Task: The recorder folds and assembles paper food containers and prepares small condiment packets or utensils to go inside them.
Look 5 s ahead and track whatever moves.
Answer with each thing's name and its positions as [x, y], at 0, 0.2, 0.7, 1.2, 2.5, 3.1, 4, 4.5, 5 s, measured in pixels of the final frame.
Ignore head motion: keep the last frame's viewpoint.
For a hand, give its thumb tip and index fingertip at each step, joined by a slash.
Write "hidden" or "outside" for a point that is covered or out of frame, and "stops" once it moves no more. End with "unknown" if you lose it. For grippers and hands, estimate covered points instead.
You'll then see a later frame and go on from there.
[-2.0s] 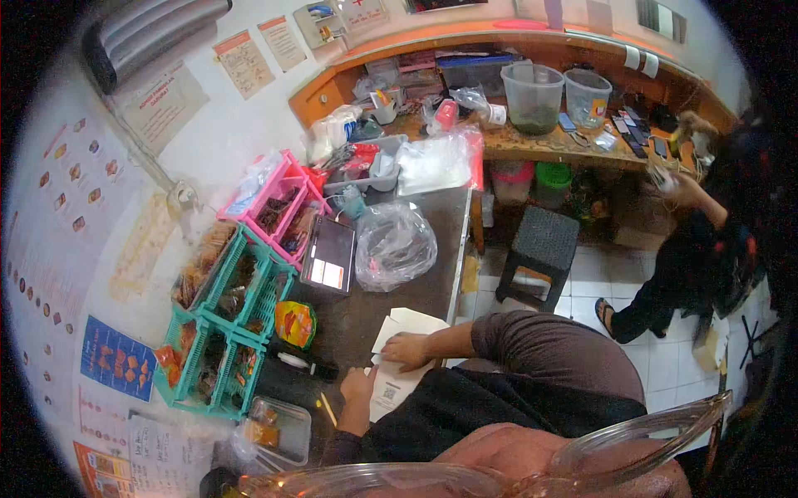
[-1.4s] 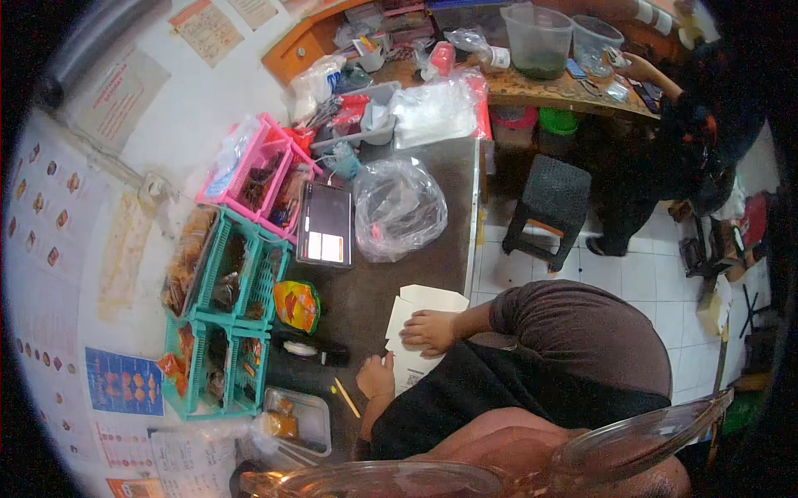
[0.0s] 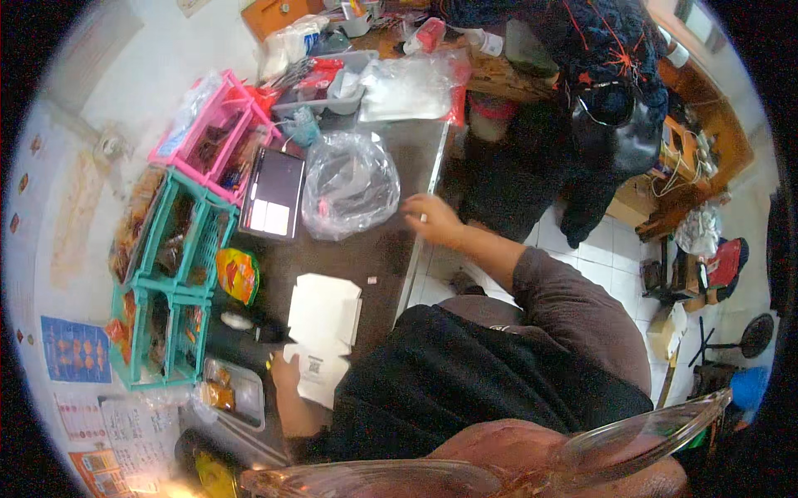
clear plastic food bag with receipt: [425, 36] [425, 36] [434, 30] [435, 33] outside outside outside hidden hidden
left hand: [296, 357]/[282, 351] [288, 349]/[272, 347] [327, 272]/[311, 267] [338, 255]/[322, 257] [335, 236]/[324, 227] [435, 41]/[451, 15] [391, 208]/[391, 195] [388, 205]/[387, 192] [385, 198]/[385, 187]
right hand: [411, 219]/[408, 209] [454, 151]/[454, 147] [414, 40]/[423, 43] [420, 48]/[426, 53] [418, 50]/[404, 36] outside outside outside unknown

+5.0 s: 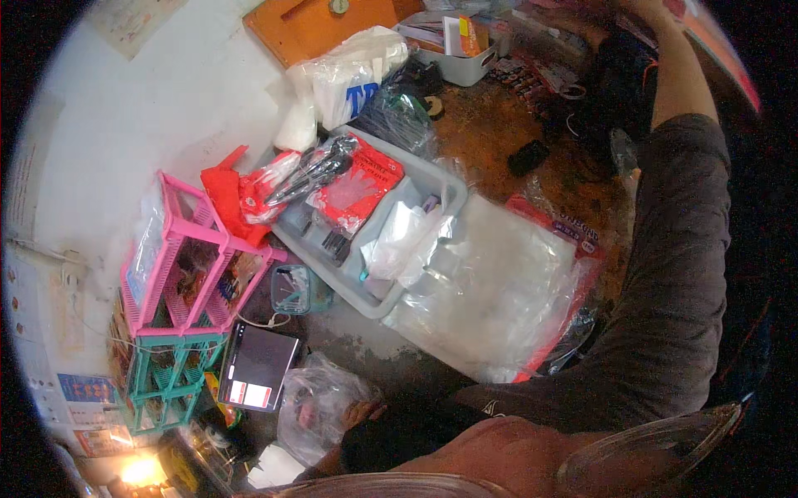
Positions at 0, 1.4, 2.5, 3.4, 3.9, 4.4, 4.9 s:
folding paper food box, white inside with orange, yellow and green print: [276, 467] [276, 467] [281, 466] outside outside outside outside
left hand: [378, 415]/[384, 404] [309, 493]/[297, 483] [295, 466]/[297, 462] outside outside outside outside

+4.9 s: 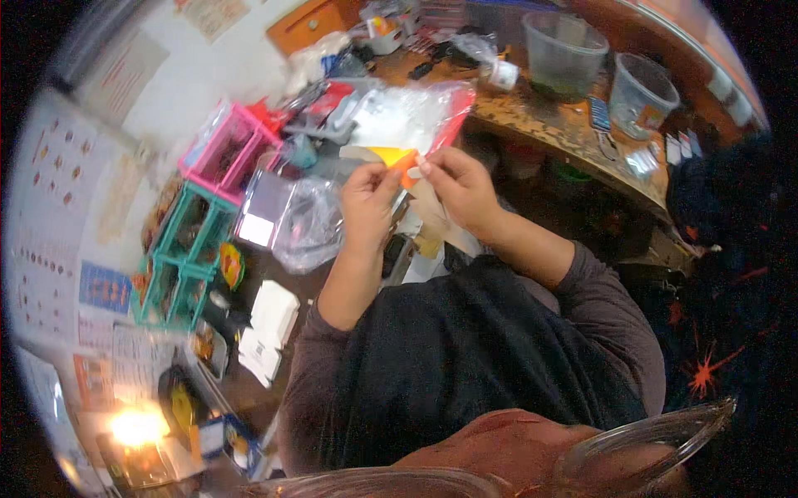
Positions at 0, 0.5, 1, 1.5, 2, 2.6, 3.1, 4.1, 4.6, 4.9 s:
folding paper food box, white inside with orange, yellow and green print: [409, 184] [385, 206] [375, 196] [369, 189] [450, 202] [398, 213] [371, 250] [364, 261] [380, 288] [377, 282]
left hand: [392, 167]/[389, 173] [378, 184]/[378, 195] [372, 192]/[372, 189] [400, 190]/[397, 175] [422, 191]/[409, 168] [383, 201]/[378, 208] [372, 239]/[374, 236] [361, 279]/[365, 271] [383, 285]/[386, 284] [380, 284]/[374, 281]
right hand: [421, 171]/[421, 175] [399, 174]/[401, 184] [380, 202]/[388, 197] [404, 183]/[417, 178] [404, 147]/[389, 129] [420, 201]/[426, 189] [389, 245]/[373, 238] [382, 278]/[366, 273] [393, 287]/[393, 278] [386, 275]/[390, 266]

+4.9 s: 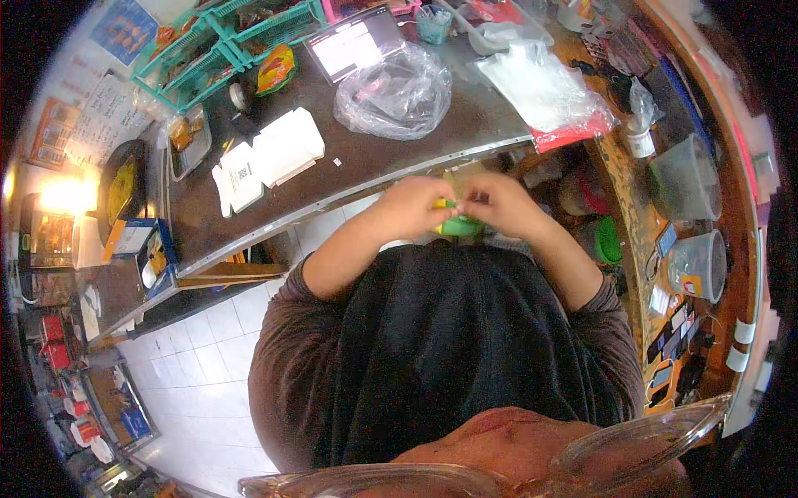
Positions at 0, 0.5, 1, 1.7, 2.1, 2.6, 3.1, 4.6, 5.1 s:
folding paper food box, white inside with orange, yellow and green print: [459, 212] [414, 91] [412, 158] [403, 162] [417, 154] [436, 162] [430, 145] [421, 127] [477, 200]
left hand: [454, 212]/[447, 203] [472, 195]/[464, 157] [424, 157]/[425, 152] [445, 164]/[441, 155] [453, 163]/[452, 154] [461, 164]/[465, 158] [466, 182]/[473, 170] [427, 163]/[439, 155] [483, 219]/[489, 217]
right hand: [464, 208]/[472, 203] [477, 161]/[475, 133] [475, 176]/[465, 156] [470, 161]/[470, 163] [477, 162]/[475, 172] [486, 162]/[488, 170] [467, 177]/[471, 161] [466, 171]/[471, 161] [485, 236]/[495, 232]

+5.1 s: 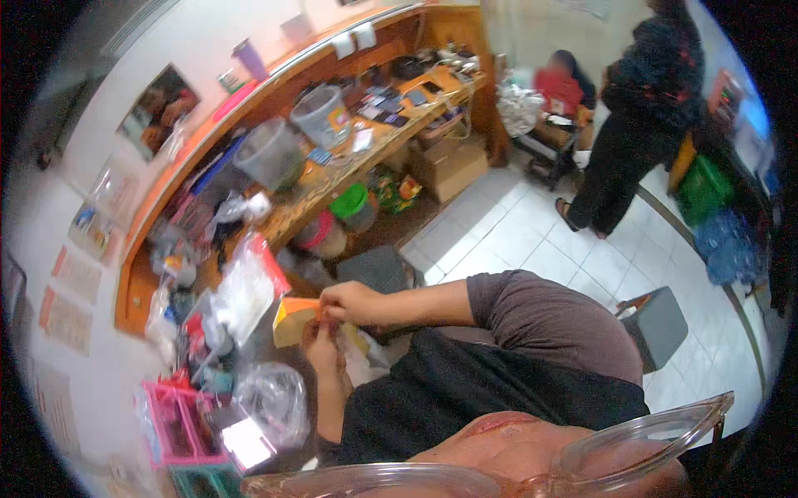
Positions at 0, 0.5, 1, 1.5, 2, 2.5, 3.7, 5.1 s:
folding paper food box, white inside with orange, yellow and green print: [312, 326] [383, 258] [433, 216] [435, 231] [384, 306] [341, 420] [259, 425] [280, 386]
left hand: [327, 318]/[325, 315] [396, 254]/[398, 250] [444, 216]/[446, 213] [450, 229]/[445, 223] [405, 279]/[400, 278] [342, 392]/[334, 390] [301, 467]/[301, 466] [280, 403]/[281, 403]
right hand: [328, 313]/[327, 307] [404, 253]/[402, 244] [456, 207]/[453, 199] [459, 222]/[461, 214] [415, 278]/[406, 275] [333, 391]/[325, 380] [298, 452]/[293, 460] [288, 396]/[291, 395]

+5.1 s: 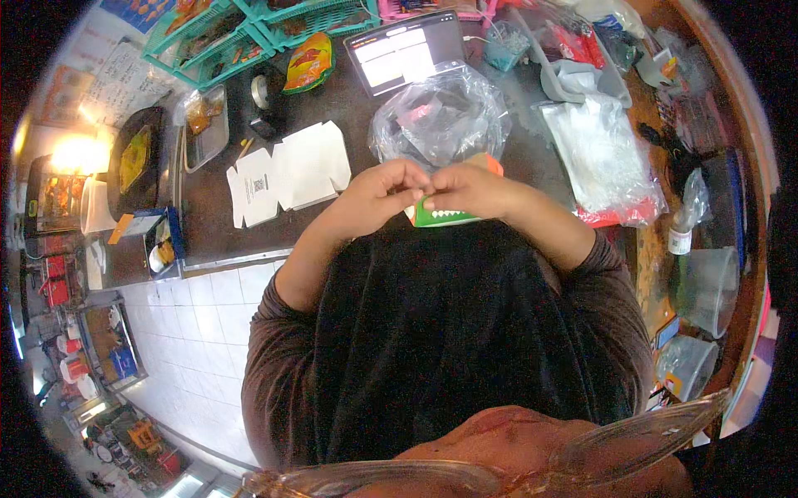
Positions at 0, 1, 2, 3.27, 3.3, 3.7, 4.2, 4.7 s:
folding paper food box, white inside with orange, yellow and green print: [451, 199] [349, 168] [339, 154] [195, 210] [194, 210] [184, 210] stops
left hand: [419, 198]/[422, 195] [348, 163]/[343, 160] [348, 166]/[350, 139] [159, 226]/[161, 226] [162, 221]/[162, 226] [319, 205]/[325, 177] [304, 170]/[304, 169] [276, 149]/[277, 147]
right hand: [429, 207]/[432, 204] [381, 155]/[383, 152] [358, 149]/[370, 137] [333, 229]/[331, 218] [331, 218]/[331, 207] [359, 203]/[359, 189] [383, 174]/[382, 162] [333, 214]/[324, 192]

